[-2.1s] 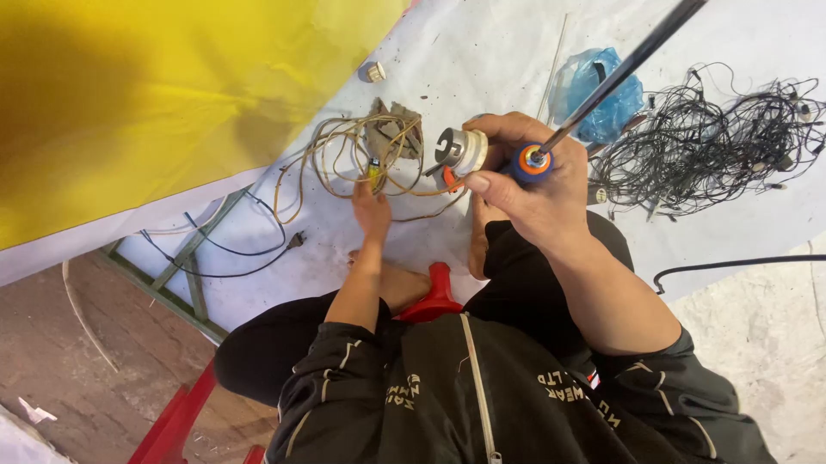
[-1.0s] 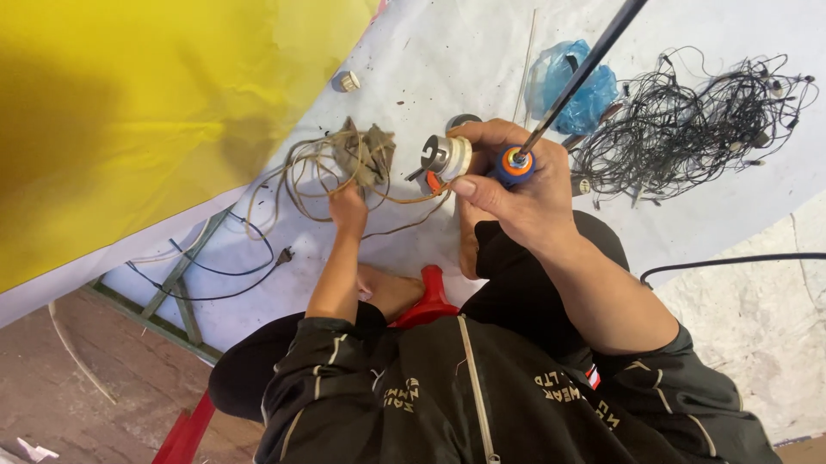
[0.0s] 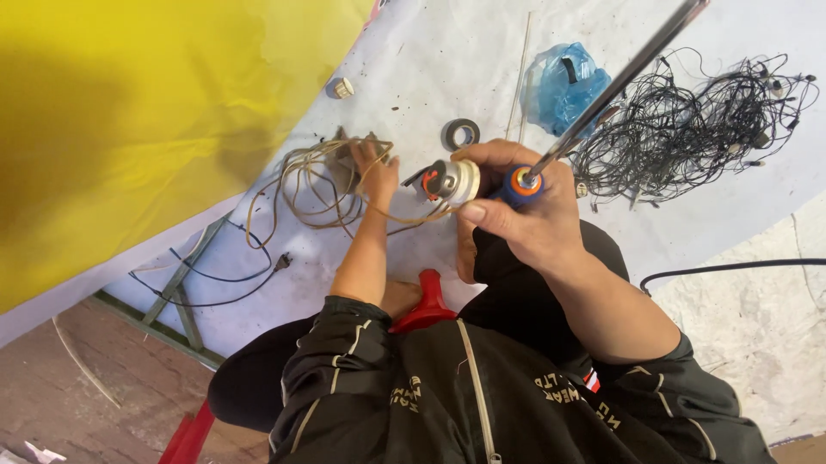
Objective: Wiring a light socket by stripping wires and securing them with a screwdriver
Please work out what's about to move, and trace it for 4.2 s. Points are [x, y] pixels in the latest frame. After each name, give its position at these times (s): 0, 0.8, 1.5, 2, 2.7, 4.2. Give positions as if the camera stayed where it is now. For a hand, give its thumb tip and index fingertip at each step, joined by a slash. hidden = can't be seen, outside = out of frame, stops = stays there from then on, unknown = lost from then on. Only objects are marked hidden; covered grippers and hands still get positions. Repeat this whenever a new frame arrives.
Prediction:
screwdriver with blue and orange handle: [545, 162] [540, 163] [505, 165] [474, 174] [384, 293] [375, 319]
white light socket with metal collar: [453, 180] [453, 191] [422, 206] [391, 205] [357, 297] [286, 348]
cream ribbed socket cap: [339, 88] [347, 105] [370, 193] [386, 254] outside hidden
tan electrical cord: [323, 184] [330, 189] [299, 203] [285, 254] [302, 290] [295, 301]
gray-brown rag: [351, 160] [365, 182] stops
left hand: [399, 158]/[370, 137] [358, 133]/[354, 126] [347, 125]/[348, 123] [410, 220]/[404, 204] [372, 309]/[340, 274] [280, 373]/[275, 330]
right hand: [453, 213]/[458, 162] [465, 216]/[458, 169] [433, 240]/[431, 184] [387, 247]/[401, 184] [367, 326]/[353, 293] [395, 335]/[378, 319]

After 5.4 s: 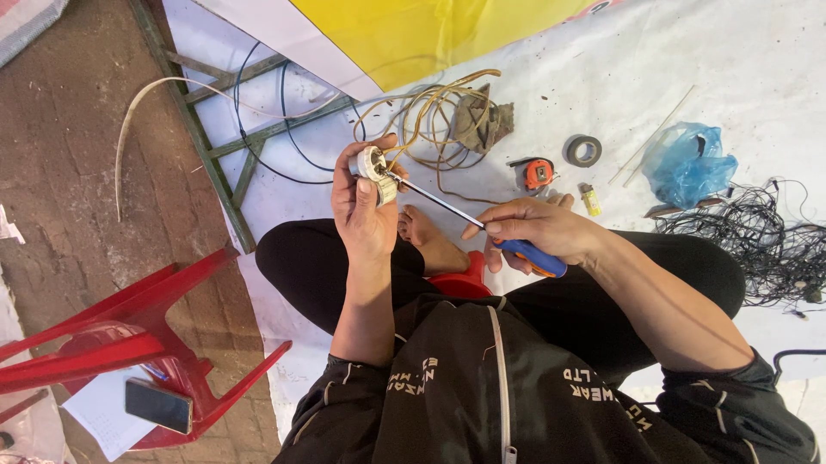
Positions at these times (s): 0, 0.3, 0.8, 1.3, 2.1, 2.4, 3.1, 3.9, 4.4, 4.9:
screwdriver with blue and orange handle: [485, 227] [486, 230] [478, 210] [482, 196] [564, 185] [510, 232] [470, 220] [469, 220] [472, 226] [479, 219]
white light socket with metal collar: [368, 162] [370, 161] [371, 161] [373, 157] [353, 149] [344, 149] [354, 151] [357, 154] [359, 154] [368, 156]
cream ribbed socket cap: [385, 191] [385, 187] [387, 187] [388, 185] [369, 181] [362, 181] [371, 185] [374, 186] [376, 185] [382, 188]
left hand: [362, 180]/[362, 143] [369, 176]/[363, 142] [372, 180]/[362, 147] [370, 172]/[365, 142] [343, 161]/[344, 135] [333, 162]/[333, 134] [346, 166]/[344, 134] [349, 168]/[347, 136] [355, 169]/[351, 137] [368, 170]/[361, 140]
right hand: [491, 224]/[475, 237] [491, 232]/[468, 237] [491, 215]/[468, 209] [495, 198]/[488, 205] [573, 139]/[543, 123] [495, 236]/[475, 182] [473, 252]/[469, 211] [478, 253]/[471, 220] [488, 242]/[462, 230] [473, 255]/[494, 215]

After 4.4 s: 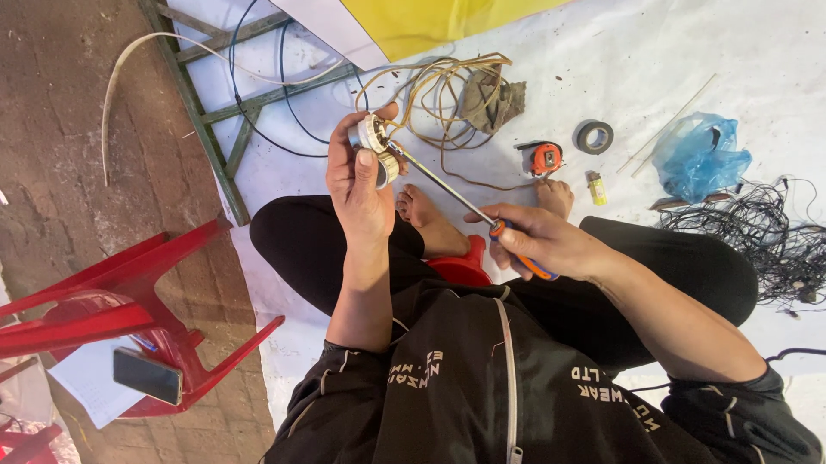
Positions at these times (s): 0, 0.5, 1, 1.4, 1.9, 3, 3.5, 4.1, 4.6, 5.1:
screwdriver with blue and orange handle: [483, 215] [489, 207] [529, 175] [502, 148] [541, 136] [549, 146] [521, 173] [516, 186] [515, 207] [514, 176]
white light socket with metal collar: [368, 133] [377, 136] [420, 146] [450, 154] [435, 148] [453, 167] [396, 157] [402, 163] [410, 180] [402, 157]
cream ribbed socket cap: [385, 168] [391, 171] [426, 183] [448, 191] [437, 187] [446, 199] [392, 190] [392, 194] [394, 208] [392, 192]
tan electrical cord: [441, 102] [442, 103] [447, 99] [461, 96] [454, 96] [457, 101] [450, 106] stops
left hand: [363, 149]/[359, 114] [378, 151]/[371, 118] [413, 159]/[413, 126] [445, 164]/[444, 133] [423, 159]/[435, 130] [439, 178]/[457, 143] [371, 160]/[393, 123] [377, 166]/[403, 132] [391, 183]/[420, 155] [381, 159]/[406, 136]
right hand: [499, 233]/[471, 218] [480, 244]/[504, 203] [474, 203]/[480, 184] [458, 192]/[466, 167] [487, 161]/[504, 161] [510, 151]/[499, 160] [537, 175]/[525, 171] [529, 189]/[521, 185] [529, 219]/[510, 219] [517, 173]/[518, 172]

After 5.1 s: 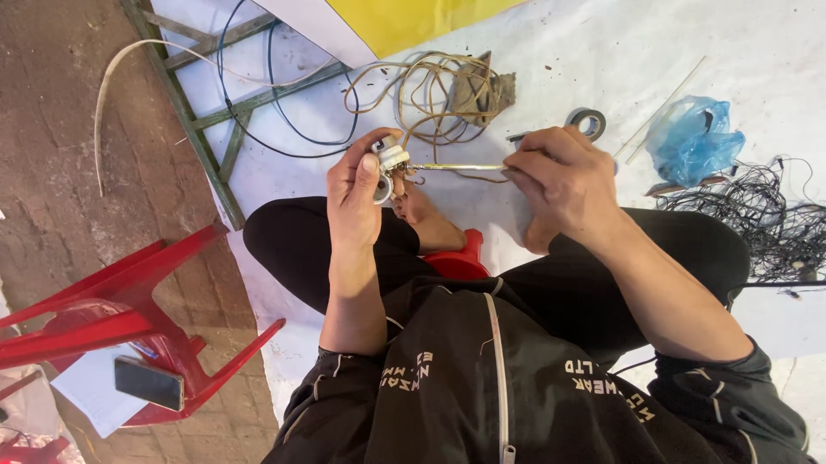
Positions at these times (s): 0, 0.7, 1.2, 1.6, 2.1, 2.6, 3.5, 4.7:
screwdriver with blue and orange handle: [503, 168] [546, 154] [503, 165] [519, 177] [522, 160] [528, 155] [592, 160] [590, 172]
white light socket with metal collar: [390, 153] [412, 153] [437, 156] [450, 156] [451, 165] [431, 159] [424, 149] [458, 121]
cream ribbed socket cap: [381, 188] [405, 185] [416, 183] [428, 183] [430, 189] [425, 186] [424, 165] hidden
tan electrical cord: [432, 99] [435, 97] [442, 94] [449, 92] [447, 94] [449, 94] [445, 102] [453, 97]
left hand: [368, 156]/[393, 132] [391, 160]/[405, 129] [431, 166]/[429, 135] [440, 161]/[445, 136] [443, 168]/[452, 147] [410, 156]/[430, 134] [417, 142]/[418, 141] [504, 192]/[508, 190]
right hand: [507, 165]/[507, 163] [519, 150]/[493, 139] [468, 174]/[474, 172] [475, 162]/[475, 141] [483, 163]/[481, 164] [481, 166]/[481, 167] [538, 150]/[534, 147] [516, 186]/[524, 177]

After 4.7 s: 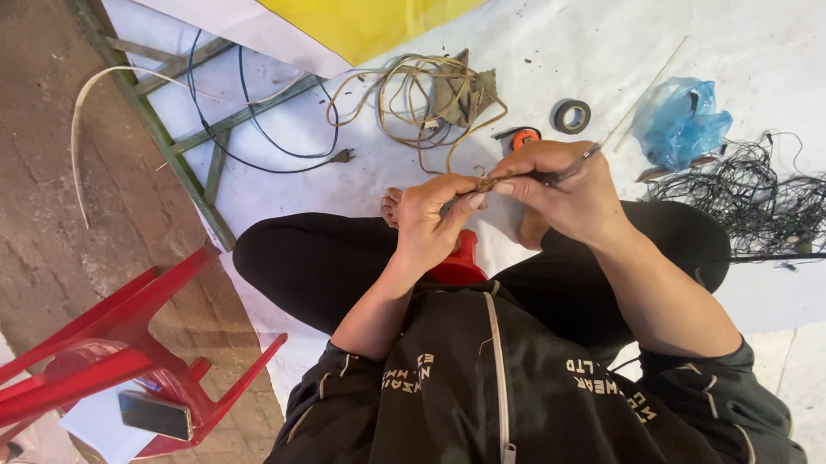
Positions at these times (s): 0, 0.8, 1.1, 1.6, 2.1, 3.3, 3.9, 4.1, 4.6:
screwdriver with blue and orange handle: [565, 173] [619, 109] [536, 144] [550, 137] [571, 126] [544, 142] [522, 151] [533, 143] [637, 76]
cream ribbed socket cap: hidden hidden [448, 221] [440, 213] [433, 212] [441, 219] [449, 231] [456, 229] [458, 228]
left hand: [482, 197]/[485, 194] [477, 196]/[485, 187] [462, 189]/[477, 190] [455, 181]/[470, 183] [450, 184]/[457, 186] [464, 192]/[468, 197] [477, 213]/[481, 223] [479, 206]/[487, 214] [477, 204]/[488, 200]
right hand: [493, 192]/[501, 182] [580, 75]/[576, 99] [502, 168]/[481, 152] [480, 156]/[491, 157] [500, 163]/[500, 119] [483, 165]/[481, 158] [469, 196]/[463, 194] [471, 177]/[476, 175] [604, 36]/[601, 40]

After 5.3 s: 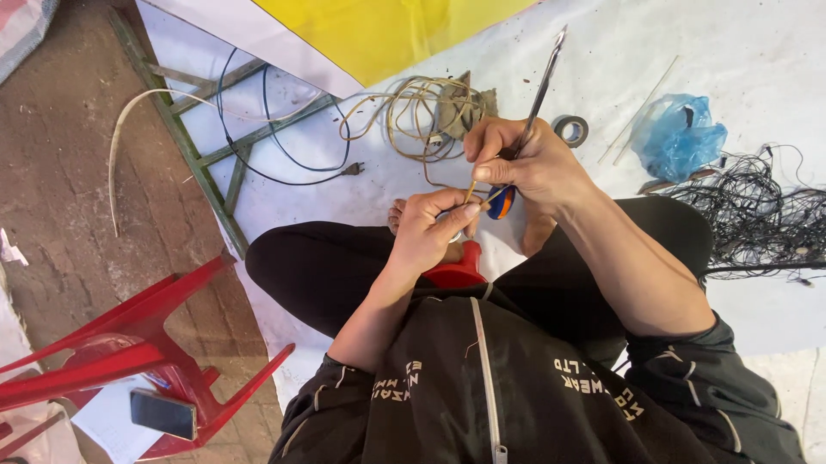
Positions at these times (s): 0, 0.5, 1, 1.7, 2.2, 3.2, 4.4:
screwdriver with blue and orange handle: [525, 137] [522, 150] [494, 161] [509, 179] [504, 185] [495, 184] [492, 183]
cream ribbed socket cap: [452, 229] [447, 227] [426, 195] [408, 157] [417, 158] [451, 163] [481, 170]
left hand: [475, 208]/[483, 220] [470, 207]/[475, 219] [443, 165]/[451, 163] [399, 160]/[405, 125] [403, 160]/[420, 132] [454, 174]/[433, 136] [395, 147]/[399, 147]
right hand: [471, 177]/[478, 168] [488, 173]/[458, 152] [458, 176]/[445, 145] [482, 159]/[475, 159] [473, 173]/[471, 174] [463, 188]/[475, 134] [469, 192]/[468, 158]

